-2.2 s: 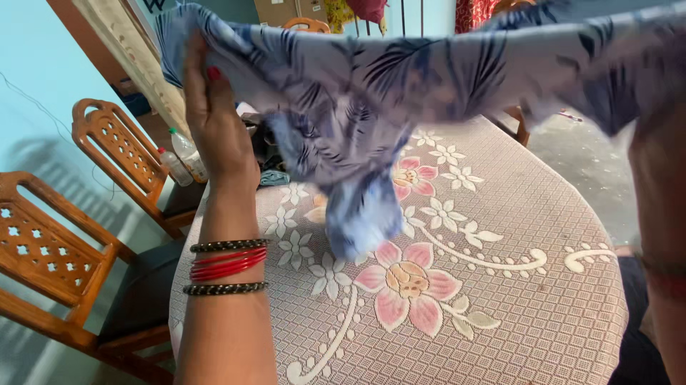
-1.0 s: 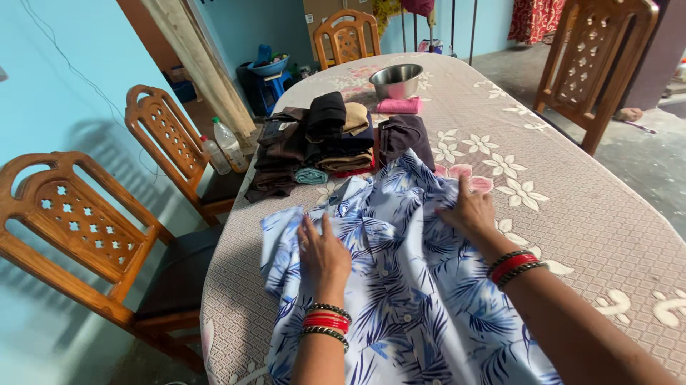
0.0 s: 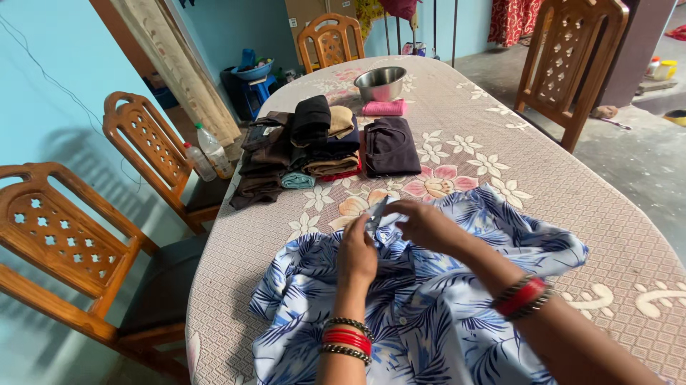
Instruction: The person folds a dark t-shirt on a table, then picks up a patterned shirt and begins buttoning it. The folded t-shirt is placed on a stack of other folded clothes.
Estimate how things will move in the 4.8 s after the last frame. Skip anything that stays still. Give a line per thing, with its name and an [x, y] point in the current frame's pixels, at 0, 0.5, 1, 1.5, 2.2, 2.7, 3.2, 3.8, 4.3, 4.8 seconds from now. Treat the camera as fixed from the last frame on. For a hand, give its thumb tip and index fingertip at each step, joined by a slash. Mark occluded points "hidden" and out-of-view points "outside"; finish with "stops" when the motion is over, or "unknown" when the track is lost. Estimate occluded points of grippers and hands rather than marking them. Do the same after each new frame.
left hand: [366, 230]/[366, 209] [376, 241]/[377, 235] [385, 239]/[384, 235] [382, 231]/[387, 238] [374, 226]/[380, 228] [352, 216]/[358, 213] [367, 221]/[356, 200] [389, 231]/[389, 226] [386, 226]/[386, 227] [385, 222]/[387, 226]
right hand: [398, 229]/[385, 213] [390, 246]/[388, 229] [395, 247]/[394, 234] [394, 247]/[391, 235] [397, 231]/[397, 225] [414, 210]/[415, 192] [394, 239]/[398, 222] [400, 235]/[399, 222] [396, 235]/[402, 227] [396, 233]/[398, 222]

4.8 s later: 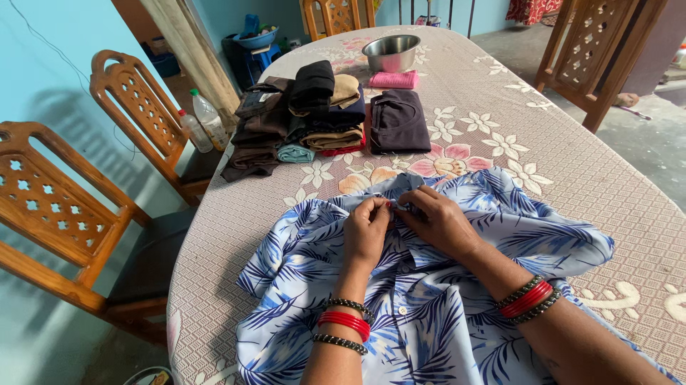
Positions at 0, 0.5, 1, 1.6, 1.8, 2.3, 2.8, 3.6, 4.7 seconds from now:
left hand: [387, 202]/[389, 207] [387, 203]/[394, 205] [385, 202]/[394, 204] [354, 196]/[360, 192] [339, 192]/[344, 190] [336, 192]/[337, 184] [390, 212]/[395, 198] [389, 214]/[387, 213] [398, 221]/[403, 215]
right hand: [399, 215]/[402, 202] [399, 219]/[406, 215] [401, 216]/[401, 209] [424, 189]/[423, 177] [396, 218]/[391, 205] [392, 264]/[399, 247] [397, 242]/[393, 236] [405, 208]/[402, 207] [412, 208]/[409, 214]

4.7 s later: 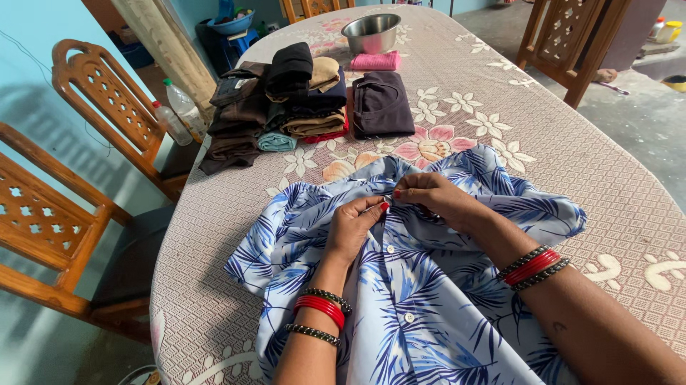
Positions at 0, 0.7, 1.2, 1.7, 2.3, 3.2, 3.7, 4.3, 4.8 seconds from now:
right hand: [398, 194]/[395, 200] [394, 201]/[393, 202] [394, 202]/[390, 203] [390, 204]/[383, 197] [393, 212]/[395, 203] [389, 207]/[383, 200] [393, 204]/[391, 200] [391, 206]/[389, 204] [394, 199]/[392, 196]

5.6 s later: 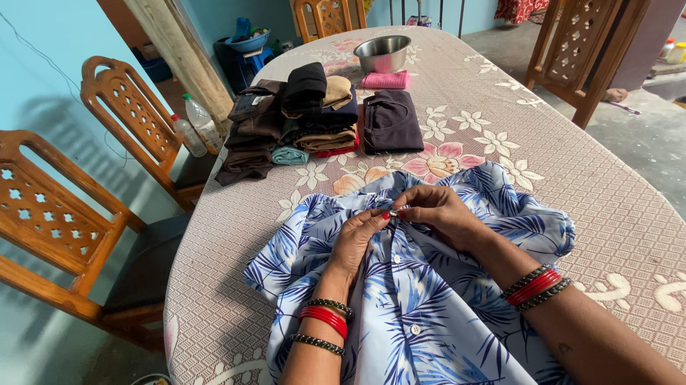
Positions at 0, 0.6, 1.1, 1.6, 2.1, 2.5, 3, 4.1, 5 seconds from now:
blue leaf-patterned shirt: [415, 284] [416, 281] [419, 283] [419, 281] [418, 281] [420, 285] [427, 297] [419, 294] [418, 296]
left hand: [382, 218]/[390, 214] [361, 205]/[361, 199] [402, 234]/[408, 228] [398, 236]/[403, 227] [395, 234]/[403, 227] [397, 240]/[402, 237] [407, 246]/[402, 240] [395, 245]/[399, 245] [395, 250]/[393, 250]
right hand: [404, 215]/[396, 207] [425, 185]/[422, 181] [426, 182]/[423, 178] [428, 181]/[425, 177] [429, 182]/[425, 178] [420, 194]/[426, 171] [415, 240]/[415, 245] [412, 241]/[414, 249] [412, 244]/[410, 249]

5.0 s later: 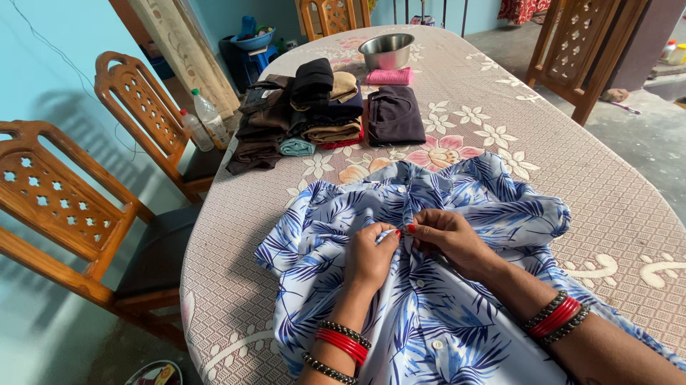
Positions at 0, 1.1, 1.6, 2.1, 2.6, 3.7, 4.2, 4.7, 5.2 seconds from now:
left hand: [397, 233]/[395, 233] [399, 233]/[404, 233] [359, 218]/[357, 212] [338, 177]/[340, 172] [376, 221]/[373, 229] [401, 234]/[390, 234] [393, 230]/[390, 232] [393, 225]/[394, 225] [393, 225]/[396, 223]
right hand: [413, 226]/[411, 232] [413, 229]/[411, 231] [438, 198]/[440, 200] [420, 161]/[422, 159] [398, 221]/[406, 219] [405, 217]/[405, 223] stops

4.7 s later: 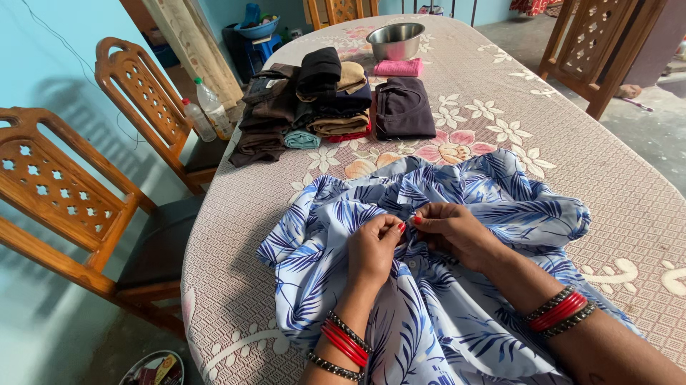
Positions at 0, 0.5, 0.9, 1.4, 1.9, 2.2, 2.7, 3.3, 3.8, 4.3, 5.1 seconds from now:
left hand: [400, 226]/[401, 225] [399, 225]/[402, 223] [376, 216]/[376, 219] [422, 234]/[393, 225] [408, 237]/[412, 238] [406, 242]/[415, 232] [415, 236]/[414, 233] [407, 238]/[408, 234] [412, 231]/[417, 229] [387, 219]/[388, 218] [442, 285]/[455, 283]
right hand: [416, 219]/[417, 225] [413, 221]/[412, 225] [420, 209]/[422, 215] [444, 189]/[445, 192] [431, 193]/[433, 206] [410, 227]/[423, 240] [421, 233]/[421, 235] [416, 232]/[416, 235] [422, 225]/[422, 231] [436, 215]/[433, 220] [455, 222]/[451, 223]

